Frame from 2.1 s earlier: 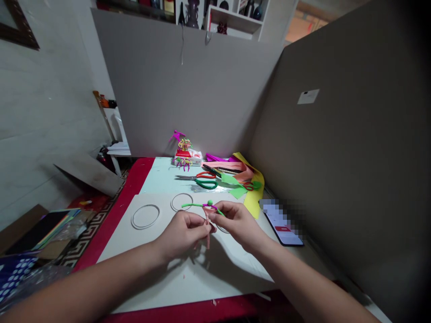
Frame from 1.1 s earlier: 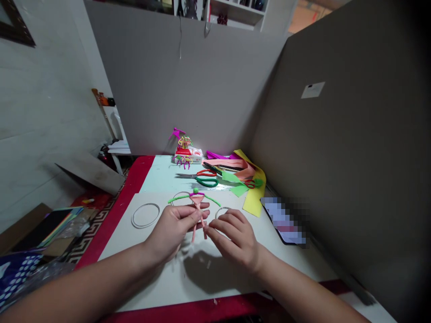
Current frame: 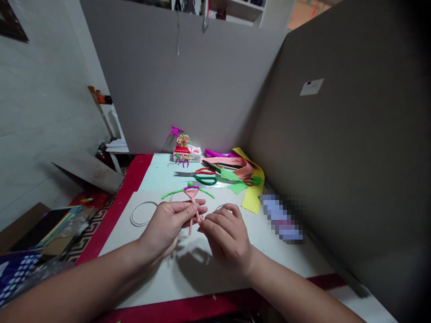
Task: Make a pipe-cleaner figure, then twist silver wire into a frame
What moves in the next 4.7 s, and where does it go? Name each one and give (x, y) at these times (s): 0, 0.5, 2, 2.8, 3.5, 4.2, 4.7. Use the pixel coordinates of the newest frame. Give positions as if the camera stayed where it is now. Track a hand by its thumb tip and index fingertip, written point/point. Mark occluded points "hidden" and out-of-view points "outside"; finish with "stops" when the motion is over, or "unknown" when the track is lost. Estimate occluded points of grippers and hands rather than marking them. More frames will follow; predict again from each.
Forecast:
pink and green pipe-cleaner figure: (192, 195) (191, 195) (188, 193) (194, 197) (200, 201) stops
left hand: (202, 205)/(207, 210) (204, 206)/(204, 210) (203, 204)/(206, 206) (202, 205)/(205, 206) (206, 213)/(201, 218) (201, 207)/(200, 212) (202, 212)/(203, 216)
right hand: (203, 229)/(199, 225) (206, 223)/(200, 225) (200, 223)/(192, 224) (199, 220)/(197, 221) (208, 225)/(196, 224) (199, 220)/(195, 225) (201, 226)/(194, 226)

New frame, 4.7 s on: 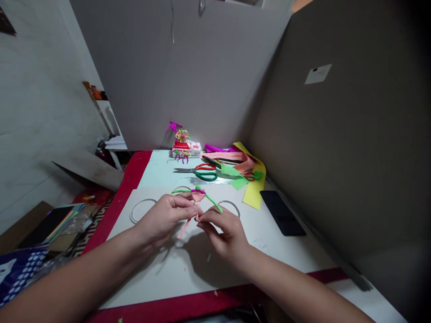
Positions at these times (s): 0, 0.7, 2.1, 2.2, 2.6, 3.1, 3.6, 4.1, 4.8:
pink and green pipe-cleaner figure: (198, 197) (192, 189) (192, 188) (193, 188) (199, 189) (213, 210) (212, 202) (204, 193) (203, 195)
left hand: (202, 210)/(204, 214) (200, 197)/(202, 202) (204, 200)/(204, 206) (205, 200)/(203, 206) (207, 204)/(208, 211) (211, 216)/(214, 210) (213, 214)/(212, 219) (207, 206)/(204, 210) (207, 207)/(206, 211)
right hand: (202, 224)/(195, 224) (192, 223)/(187, 226) (195, 211)/(191, 215) (199, 214)/(193, 212) (207, 203)/(204, 207) (205, 210)/(203, 200) (207, 215)/(204, 209) (207, 205)/(200, 211) (211, 202)/(204, 209)

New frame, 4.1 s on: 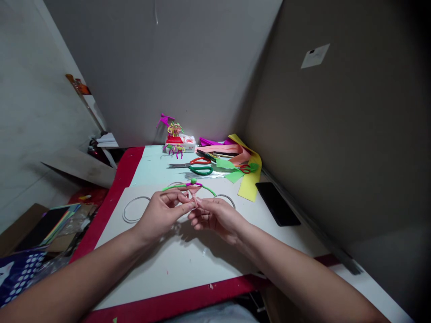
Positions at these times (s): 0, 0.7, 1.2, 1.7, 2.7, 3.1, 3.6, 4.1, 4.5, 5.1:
pink and green pipe-cleaner figure: (193, 189) (191, 191) (204, 197) (204, 208) (194, 196) (197, 198) (192, 193) (202, 210) (205, 220) (193, 191)
left hand: (196, 203)/(193, 208) (196, 204)/(195, 209) (199, 208)/(202, 199) (200, 215)/(203, 216) (193, 207)/(195, 209) (195, 208)/(198, 212) (193, 203)/(197, 209) (199, 222)/(203, 233) (198, 235)/(202, 246) (193, 202)/(198, 205)
right hand: (196, 202)/(190, 208) (200, 199)/(194, 206) (200, 206)/(199, 207) (196, 214)/(200, 210) (219, 218)/(205, 215) (209, 220)/(202, 218) (202, 216)/(194, 206) (190, 192)/(182, 187) (197, 201)/(184, 209) (209, 175)/(202, 172)

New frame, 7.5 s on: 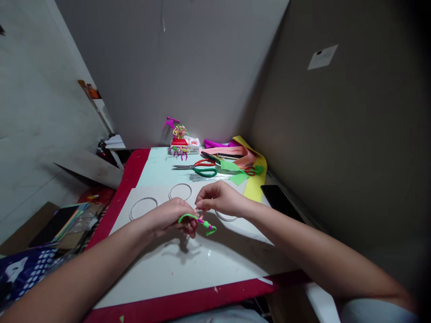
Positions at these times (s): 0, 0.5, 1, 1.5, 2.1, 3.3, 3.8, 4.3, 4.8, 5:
pink and green pipe-cleaner figure: (201, 219) (201, 217) (200, 216) (214, 195) (205, 184) (190, 187) (198, 193) (191, 174) (195, 149) (192, 150)
left hand: (198, 218)/(197, 228) (193, 219)/(192, 227) (194, 217)/(193, 224) (201, 212)/(205, 206) (198, 201)/(201, 203) (194, 202)/(190, 211) (198, 202)/(199, 207) (190, 186)/(192, 184) (187, 197)/(195, 196) (189, 202)/(196, 201)
right hand: (197, 207)/(198, 207) (203, 210)/(198, 213) (201, 208)/(197, 210) (209, 215)/(207, 213) (208, 202)/(198, 201) (201, 207)/(197, 202) (196, 195)/(195, 196) (188, 172)/(192, 176) (195, 145)/(196, 145) (193, 148)/(193, 147)

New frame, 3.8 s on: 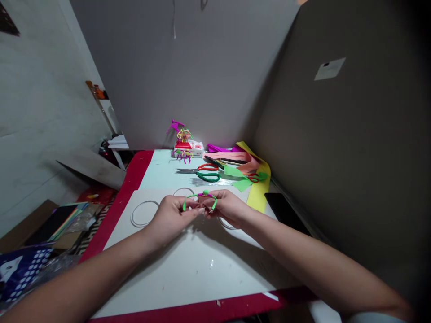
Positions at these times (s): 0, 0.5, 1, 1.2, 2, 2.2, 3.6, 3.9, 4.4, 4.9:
pink and green pipe-cleaner figure: (204, 199) (197, 180) (199, 153) (196, 153) (196, 152) (196, 152) (197, 154) (193, 148) (175, 145) (176, 152)
left hand: (205, 209)/(205, 214) (195, 192)/(197, 190) (191, 202)/(199, 201) (193, 208)/(199, 207) (191, 208)/(198, 206) (190, 208)/(198, 204) (190, 200)/(197, 203) (180, 174)/(179, 166) (182, 153)/(182, 159) (179, 164)/(175, 168)
right hand: (201, 201)/(200, 202) (195, 178)/(198, 181) (200, 149)/(201, 149) (196, 152)/(197, 150) (196, 152)/(197, 150) (197, 151)/(197, 149) (199, 150)/(199, 148) (193, 146)/(195, 147) (189, 138)/(185, 139) (192, 168)/(179, 170)

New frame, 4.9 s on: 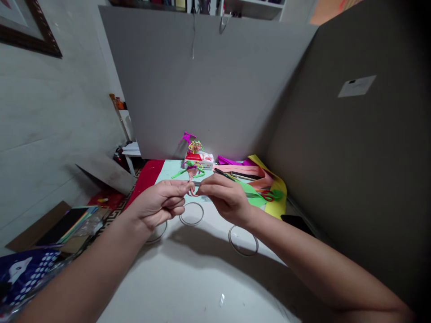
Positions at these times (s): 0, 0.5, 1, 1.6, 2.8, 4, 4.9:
pink and green pipe-cleaner figure: (192, 174) (202, 178) (201, 179) (206, 183) (198, 179) (198, 188) (209, 195)
left hand: (195, 186)/(190, 191) (201, 189)/(197, 195) (198, 194)/(194, 208) (200, 197)/(187, 212) (202, 197)/(203, 197) (210, 206)/(201, 219) (213, 219)/(208, 228)
right hand: (209, 192)/(195, 195) (207, 206)/(204, 196) (205, 202)/(203, 201) (202, 209)/(205, 206) (206, 193)/(208, 197) (209, 202)/(207, 203) (215, 189)/(213, 188)

